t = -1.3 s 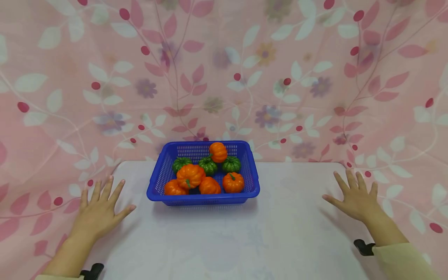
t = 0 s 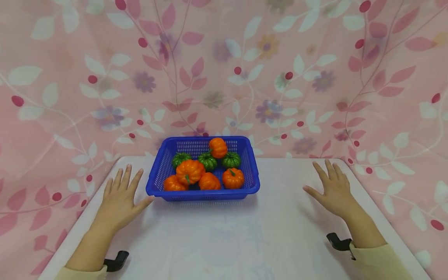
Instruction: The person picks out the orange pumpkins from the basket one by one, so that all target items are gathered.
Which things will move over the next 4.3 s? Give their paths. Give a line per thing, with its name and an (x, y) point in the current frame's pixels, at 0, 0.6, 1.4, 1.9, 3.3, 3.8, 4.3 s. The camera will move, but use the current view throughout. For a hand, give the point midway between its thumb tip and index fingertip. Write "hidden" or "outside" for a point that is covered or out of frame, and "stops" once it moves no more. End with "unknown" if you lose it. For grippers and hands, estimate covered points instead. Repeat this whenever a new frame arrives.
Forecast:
small orange pumpkin: (218, 148) (218, 148) (218, 148) (218, 148) (218, 148) (218, 148) (228, 142)
left hand: (144, 183) (155, 178) (157, 182) stops
right hand: (310, 175) (290, 172) (265, 154) (244, 141) (212, 143) (213, 145) (226, 138)

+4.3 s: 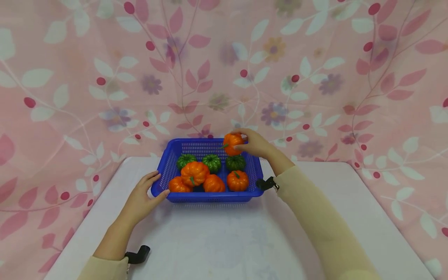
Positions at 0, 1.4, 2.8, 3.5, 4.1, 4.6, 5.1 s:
small orange pumpkin: (233, 144) (280, 167) (276, 169) stops
right hand: (230, 140) (285, 165) (284, 168) (282, 160) (251, 161) (235, 167) (226, 170)

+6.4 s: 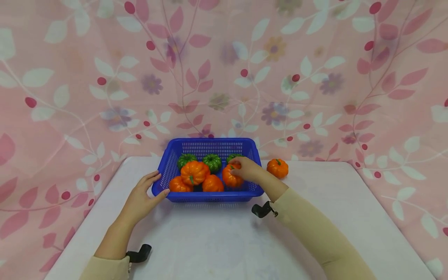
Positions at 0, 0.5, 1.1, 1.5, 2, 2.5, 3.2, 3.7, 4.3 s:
small orange pumpkin: (233, 176) (250, 162) (289, 162) (301, 166) (301, 168) (299, 171) stops
right hand: (228, 168) (247, 154) (288, 154) (301, 157) (301, 160) (300, 162) (300, 163) (301, 159) (284, 156)

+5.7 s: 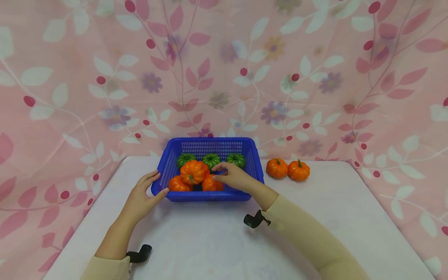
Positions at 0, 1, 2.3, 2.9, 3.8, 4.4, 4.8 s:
orange pumpkin: (212, 184) (212, 184) (254, 158) (302, 158) (328, 169) (324, 172) (324, 173)
right hand: (210, 175) (205, 181) (254, 151) (303, 153) (329, 166) (327, 169) (328, 174)

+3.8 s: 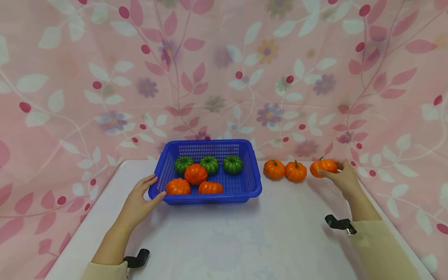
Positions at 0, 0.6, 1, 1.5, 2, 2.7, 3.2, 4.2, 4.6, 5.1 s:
right hand: (325, 166) (324, 169) (325, 174) (322, 172) (321, 171) (324, 169) (307, 160) (246, 168) (231, 172) (214, 180)

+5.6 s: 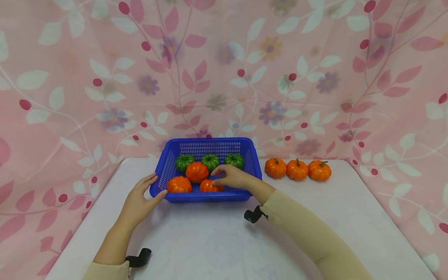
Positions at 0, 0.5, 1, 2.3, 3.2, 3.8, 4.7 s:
orange pumpkin: (211, 187) (211, 186) (211, 185) (260, 167) (286, 182) (283, 188) (288, 185)
right hand: (209, 180) (206, 183) (206, 184) (261, 164) (287, 177) (284, 183) (290, 181)

